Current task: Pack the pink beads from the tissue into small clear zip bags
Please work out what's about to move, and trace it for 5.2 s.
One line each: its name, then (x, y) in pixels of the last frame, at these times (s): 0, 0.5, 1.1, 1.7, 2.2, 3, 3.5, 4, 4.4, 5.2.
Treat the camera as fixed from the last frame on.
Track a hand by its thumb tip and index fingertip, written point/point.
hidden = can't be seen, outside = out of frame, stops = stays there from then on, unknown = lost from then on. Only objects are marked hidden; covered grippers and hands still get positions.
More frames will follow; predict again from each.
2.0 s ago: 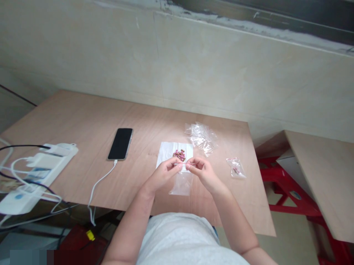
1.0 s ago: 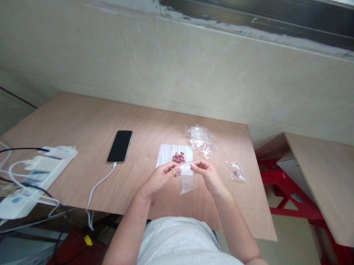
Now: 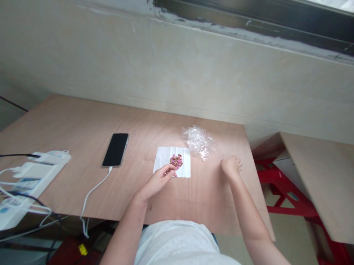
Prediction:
small clear zip bag: (235, 168) (213, 175) (180, 183) (181, 189) (178, 184) (172, 183) (159, 176) (158, 170) (162, 165) (163, 165)
left hand: (175, 172)/(178, 171) (181, 178)/(185, 175) (180, 181)/(179, 185) (183, 186)/(179, 188) (174, 183)/(172, 182) (178, 197)/(180, 173) (165, 178)/(162, 167) (160, 175)/(157, 162) (162, 169)/(159, 159) (159, 166)/(157, 157)
right hand: (225, 159)/(233, 156) (209, 176)/(210, 170) (182, 179)/(185, 187) (180, 185)/(180, 190) (182, 185)/(186, 191) (180, 172)/(182, 179) (167, 176)/(168, 174) (167, 170)/(169, 175) (170, 169)/(170, 174) (173, 169)/(173, 168)

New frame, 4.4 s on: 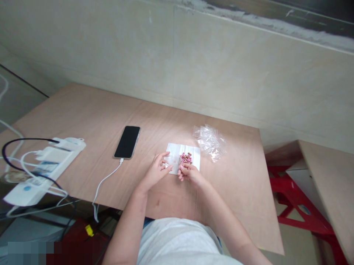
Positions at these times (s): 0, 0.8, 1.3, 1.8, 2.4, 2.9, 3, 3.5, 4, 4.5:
small clear zip bag: (174, 163) (176, 162) (190, 172) (190, 181) (190, 187) (193, 190) (193, 190) (190, 187) (194, 183) (192, 184)
left hand: (173, 166)/(170, 155) (172, 164)/(170, 154) (179, 173)/(179, 161) (188, 173)/(187, 174) (193, 179)/(191, 183) (193, 180)/(191, 186) (193, 182)/(189, 188) (190, 178)/(186, 185) (186, 178)/(185, 181) (186, 173)/(181, 178)
right hand: (180, 167)/(180, 171) (184, 167)/(184, 166) (203, 169)/(206, 170) (200, 174)/(201, 173) (193, 179)/(194, 179) (197, 177)/(195, 180) (196, 179)/(196, 182) (197, 177)/(198, 179) (202, 174)/(199, 178) (203, 170)/(203, 178)

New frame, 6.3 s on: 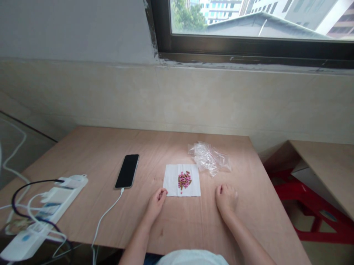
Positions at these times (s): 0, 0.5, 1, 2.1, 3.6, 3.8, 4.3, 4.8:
small clear zip bag: hidden hidden hidden hidden (207, 166) (198, 189) (188, 209) (186, 212)
left hand: (167, 193)/(167, 195) (167, 192)/(168, 194) (167, 192)/(168, 194) (167, 191)/(168, 193) (167, 192)/(168, 195) (172, 197)/(174, 198) (188, 210)/(190, 216) (187, 208)/(183, 212)
right hand: (221, 187)/(221, 192) (222, 187)/(222, 193) (222, 187)/(222, 192) (223, 187)/(222, 191) (212, 173)/(210, 174) (204, 192)/(204, 193) (183, 216)/(189, 219) (185, 210)/(189, 214)

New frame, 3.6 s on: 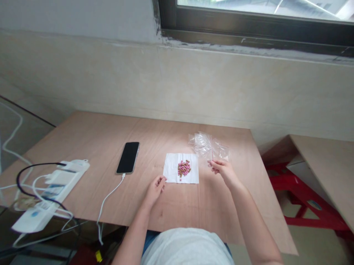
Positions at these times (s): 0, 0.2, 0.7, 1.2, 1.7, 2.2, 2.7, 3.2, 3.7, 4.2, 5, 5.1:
small clear zip bag: (206, 156) (197, 177) (186, 195) (185, 197) (185, 196) (184, 194) (182, 189) (177, 188) (170, 182) (171, 181) (170, 174) (171, 173)
left hand: (166, 179)/(167, 181) (171, 183)/(173, 184) (186, 195)/(188, 201) (185, 193)/(181, 196) (181, 195)/(179, 198) (180, 196)/(181, 193) (179, 192)/(186, 188) (182, 198)/(185, 178) (171, 186)/(171, 174) (173, 185)/(175, 173) (172, 180)/(173, 169) (173, 179)/(174, 168)
right hand: (210, 162)/(208, 163) (203, 179)/(203, 181) (181, 200)/(187, 203) (184, 195)/(187, 199) (192, 190)/(195, 194) (187, 189)/(188, 197) (184, 193)/(185, 201) (183, 182)/(185, 190) (183, 181)/(182, 181) (176, 177)/(174, 177) (184, 158)/(184, 160) (180, 162)/(180, 165)

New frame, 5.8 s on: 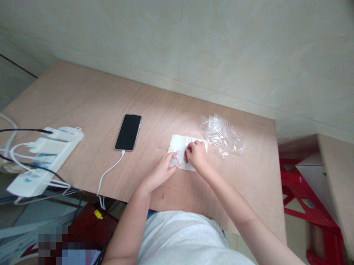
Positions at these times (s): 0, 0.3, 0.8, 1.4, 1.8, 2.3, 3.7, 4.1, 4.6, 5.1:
small clear zip bag: (174, 160) (175, 160) (174, 160) (174, 159) (175, 160) (175, 161) (163, 158) (168, 157) (172, 158) (176, 159)
pink bead: hidden hidden hidden hidden hidden (188, 133) (170, 117) hidden hidden hidden
left hand: (178, 165)/(179, 154) (178, 165)/(179, 154) (178, 165)/(179, 154) (178, 165)/(180, 153) (178, 165)/(178, 154) (178, 166)/(179, 155) (167, 160)/(168, 151) (171, 160)/(172, 151) (177, 163)/(178, 154) (180, 162)/(182, 154)
right hand: (189, 149)/(187, 151) (189, 149)/(188, 150) (189, 149)/(186, 150) (183, 158)/(180, 158) (191, 150)/(188, 151) (192, 149)/(190, 150) (166, 116)/(168, 112) (200, 151)/(199, 150) (201, 146)/(199, 147) (199, 145)/(198, 146)

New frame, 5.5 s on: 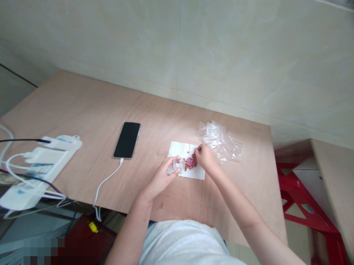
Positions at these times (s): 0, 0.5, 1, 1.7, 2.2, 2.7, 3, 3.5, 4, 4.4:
small clear zip bag: (175, 166) (178, 166) (177, 165) (178, 165) (188, 171) (200, 178) (202, 191) (198, 194) (204, 200) (206, 199)
left hand: (180, 169)/(181, 162) (184, 168)/(185, 162) (182, 169)/(183, 161) (183, 168)/(185, 161) (195, 175)/(196, 165) (194, 193)/(190, 182) (197, 186)/(197, 182) (200, 188)/(199, 192) (207, 196)/(204, 201) (201, 192)/(198, 197)
right hand: (199, 150)/(198, 151) (198, 153)/(198, 152) (191, 151)/(194, 152) (196, 155)/(196, 155) (196, 178)/(193, 170) (214, 182)/(216, 173) (214, 191)/(212, 179) (205, 191)/(205, 189) (211, 199)/(211, 195) (213, 194)/(211, 190)

